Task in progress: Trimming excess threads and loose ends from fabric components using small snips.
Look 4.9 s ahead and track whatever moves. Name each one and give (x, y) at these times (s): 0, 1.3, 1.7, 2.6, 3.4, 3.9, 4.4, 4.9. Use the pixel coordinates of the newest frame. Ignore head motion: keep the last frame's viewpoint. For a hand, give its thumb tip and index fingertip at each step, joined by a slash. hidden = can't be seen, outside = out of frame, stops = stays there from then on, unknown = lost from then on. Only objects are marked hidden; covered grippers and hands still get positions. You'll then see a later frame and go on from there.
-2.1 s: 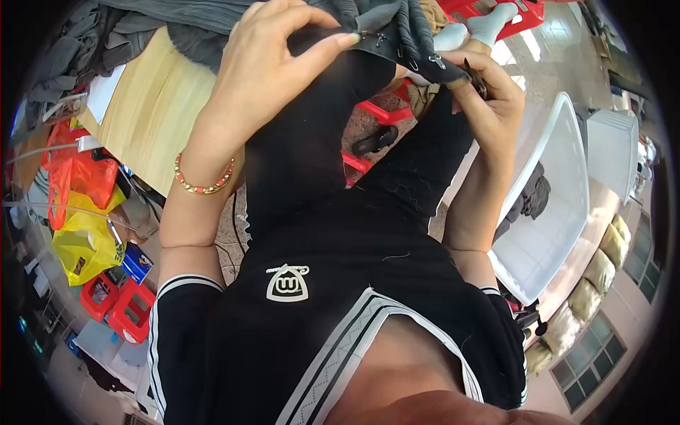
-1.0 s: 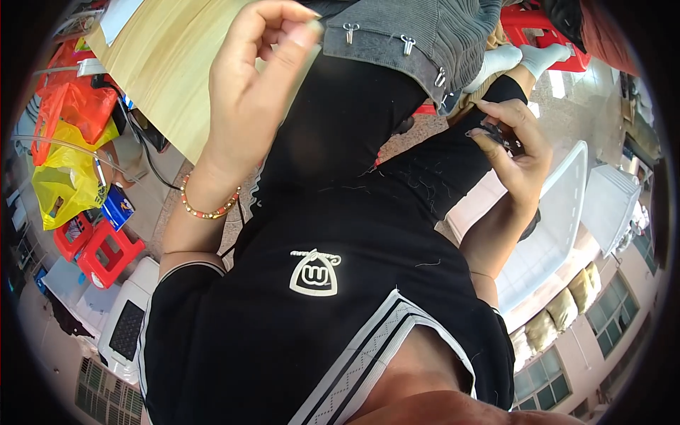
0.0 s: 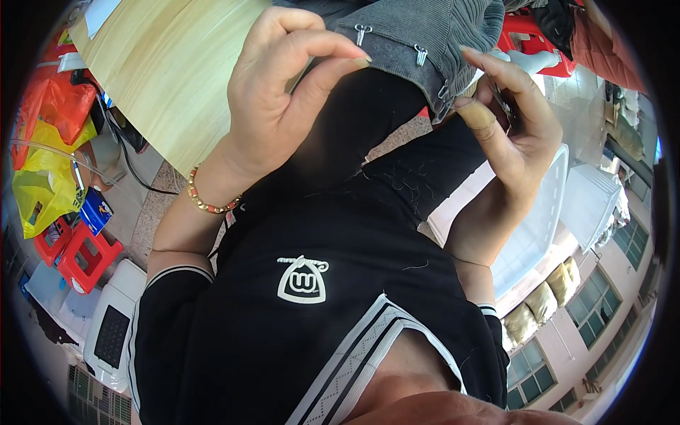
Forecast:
grey ribbed garment with metal hooks: (420, 25) outside outside (432, 48) (389, 60) (423, 76) (438, 78) (426, 65)
red-handled thread snips: (499, 101) (400, 30) (413, 26) (499, 93) (462, 113) (469, 123) (477, 135) (439, 118)
left hand: (342, 62)/(346, 50) (311, 7)/outside outside (364, 43)/(372, 20) (289, 62)/(302, 47) (377, 96)/(423, 68) (395, 81)/(404, 76) (389, 44)/(392, 43)
right hand: (452, 109)/(467, 61) (405, 57)/(399, 8) (414, 53)/(408, 2) (485, 89)/(493, 60) (440, 124)/(450, 89) (442, 128)/(455, 93) (450, 135)/(465, 100) (419, 133)/(439, 90)

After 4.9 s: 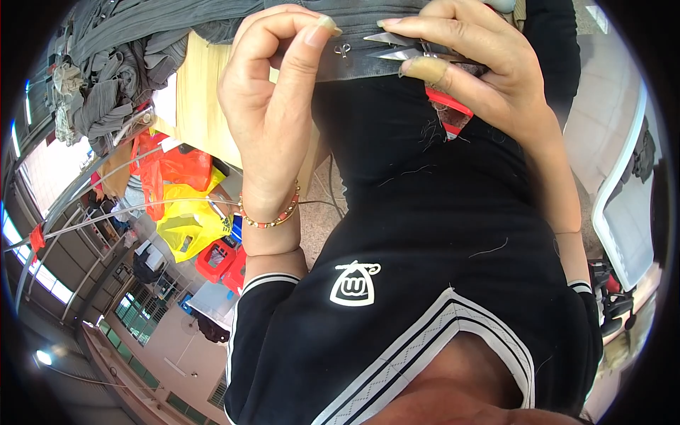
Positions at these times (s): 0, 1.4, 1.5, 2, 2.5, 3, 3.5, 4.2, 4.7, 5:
grey ribbed garment with metal hooks: (356, 16) (380, 17) (383, 16) (343, 23) (354, 21) (345, 4) outside (320, 7) (310, 28) (329, 25)
red-handled thread snips: (420, 49) (486, 47) (486, 48) (454, 45) (426, 42) (422, 44) (411, 27) (360, 31) (341, 32) outside
left hand: (305, 33)/(314, 26) (352, 43)/(348, 33) (351, 40)/(346, 32) (274, 31)/(268, 19) (270, 46)/(270, 40) (257, 43)/(259, 28) (301, 49)/(299, 35) (281, 59)/(289, 44) (271, 65)/(285, 50) (342, 129)/(329, 119)
right hand: (414, 76)/(391, 24) (451, 57)/(439, 14) (450, 59)/(438, 16) (435, 63)/(423, 18) (414, 68)/(389, 25) (411, 74)/(385, 28) (404, 53)/(373, 10) (365, 50)/(310, 27) (354, 49)/(323, 16) (457, 4)/outside

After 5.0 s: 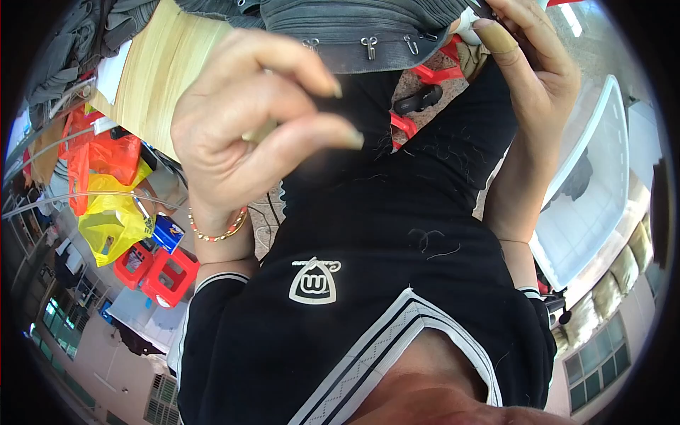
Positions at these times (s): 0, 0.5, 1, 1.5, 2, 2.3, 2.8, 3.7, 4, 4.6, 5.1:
grey ribbed garment with metal hooks: (356, 17) (394, 14) (342, 7) outside outside outside outside outside outside hidden hidden
red-handled thread snips: (508, 27) (459, 51) (434, 67) (444, 55) (404, 42) (390, 37) outside outside outside outside hidden
left hand: (335, 126)/(318, 113) (371, 62)/(381, 25) (290, 35)/(294, 25) (314, 27)/(310, 20) (297, 29)/(305, 15) (304, 28)/(312, 16) (327, 72)/(314, 35) unknown
right hand: (462, 35)/outside (437, 66)/(441, 20) (423, 86)/(418, 41) (428, 75)/(423, 23) (394, 71)/(384, 13) (389, 57)/(378, 11) outside outside outside outside unknown

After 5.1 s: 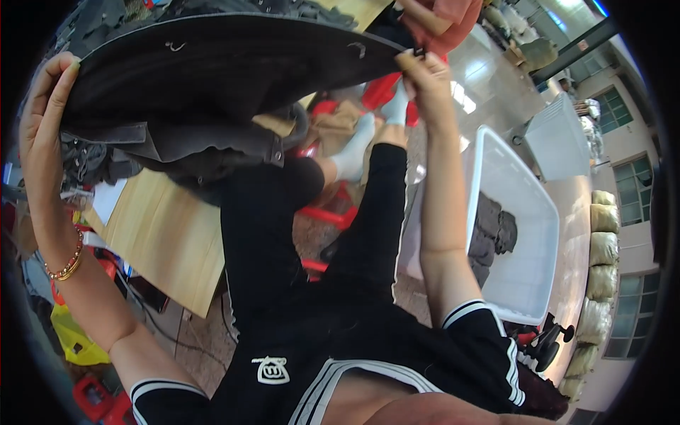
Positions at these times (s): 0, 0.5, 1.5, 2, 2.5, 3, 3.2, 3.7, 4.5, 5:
grey ribbed garment with metal hooks: (218, 90) (264, 163) (267, 176) (258, 166) (261, 172) (255, 184) (255, 185) (241, 192) (255, 191) (252, 185)
red-handled thread snips: (418, 53) (383, 151) (385, 157) (421, 132) (395, 158) (353, 175) (333, 181) (277, 193) (297, 176) (301, 190)
left hand: (61, 87)/(70, 67) (171, 205)/(176, 202) (213, 213)/(210, 192) (199, 205)/(192, 197) (199, 230)/(200, 223) (234, 217)/(231, 204) (230, 212)/(230, 204) (226, 209)/(226, 206) (243, 212)/(239, 199) (251, 207)/(251, 200)
right hand: (392, 59)/(394, 66) (382, 158)/(385, 166) (378, 169)/(375, 163) (408, 140)/(405, 129) (392, 168)/(392, 158) (347, 187)/(345, 160) (323, 198)/(320, 162) (281, 202)/(263, 182) (290, 191)/(282, 165) (298, 206)/(288, 178)

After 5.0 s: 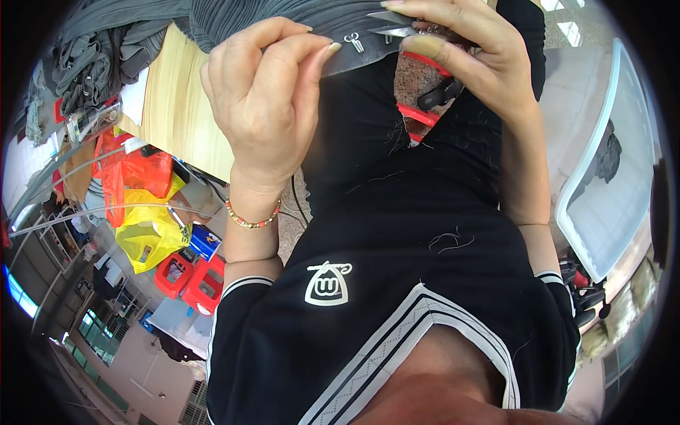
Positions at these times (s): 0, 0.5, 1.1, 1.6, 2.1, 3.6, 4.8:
grey ribbed garment with metal hooks: (319, 17) (304, 10) (305, 23) (271, 21) (310, 9) outside (315, 32)
red-handled thread snips: (416, 25) (395, 37) (399, 34) (358, 44) hidden (433, 49) (434, 27)
left hand: (322, 51)/(321, 41) (328, 46)/(323, 42) (284, 48)/(285, 40) (270, 53)/(279, 41) (317, 52)/(297, 44) (374, 33)/(370, 26) (231, 63)/(225, 56)
right hand: (410, 52)/(390, 2) (390, 54)/(367, 12) (398, 52)/(378, 15) (351, 57)/(327, 17) (435, 6)/outside (421, 63)/(412, 22) (422, 38)/(416, 2)

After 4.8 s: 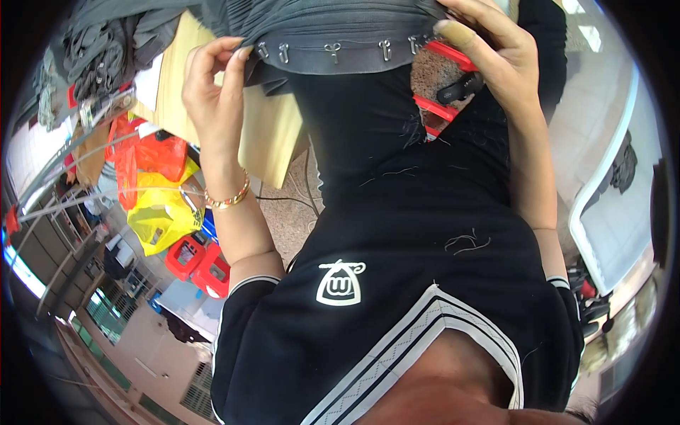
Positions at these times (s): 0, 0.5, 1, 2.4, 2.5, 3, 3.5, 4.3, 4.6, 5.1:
grey ribbed garment with metal hooks: (335, 19) (341, 23) (367, 23) (342, 14) (331, 12) (303, 28) (373, 18) (347, 16) stops
red-handled thread snips: (457, 19) (459, 23) (452, 32) (407, 29) (389, 27) (363, 36) (475, 15) (422, 50) (420, 49) (409, 52)
left hand: (247, 47)/(241, 41) (283, 54)/(271, 33) (332, 49)/(334, 33) (296, 34)/(294, 29) (289, 35)/(288, 29) (280, 40)/(263, 47) (339, 61)/(337, 36) (339, 51)/(335, 32) (336, 51)/(338, 37) (338, 52)/(336, 44)
right hand: (444, 30)/outside (448, 36)/outside (430, 49)/(419, 6) (409, 52)/(377, 7) (400, 48)/(362, 5) (375, 53)/(343, 18) (442, 36)/outside (417, 71)/(394, 23) (416, 67)/(394, 22) (411, 69)/(389, 26)

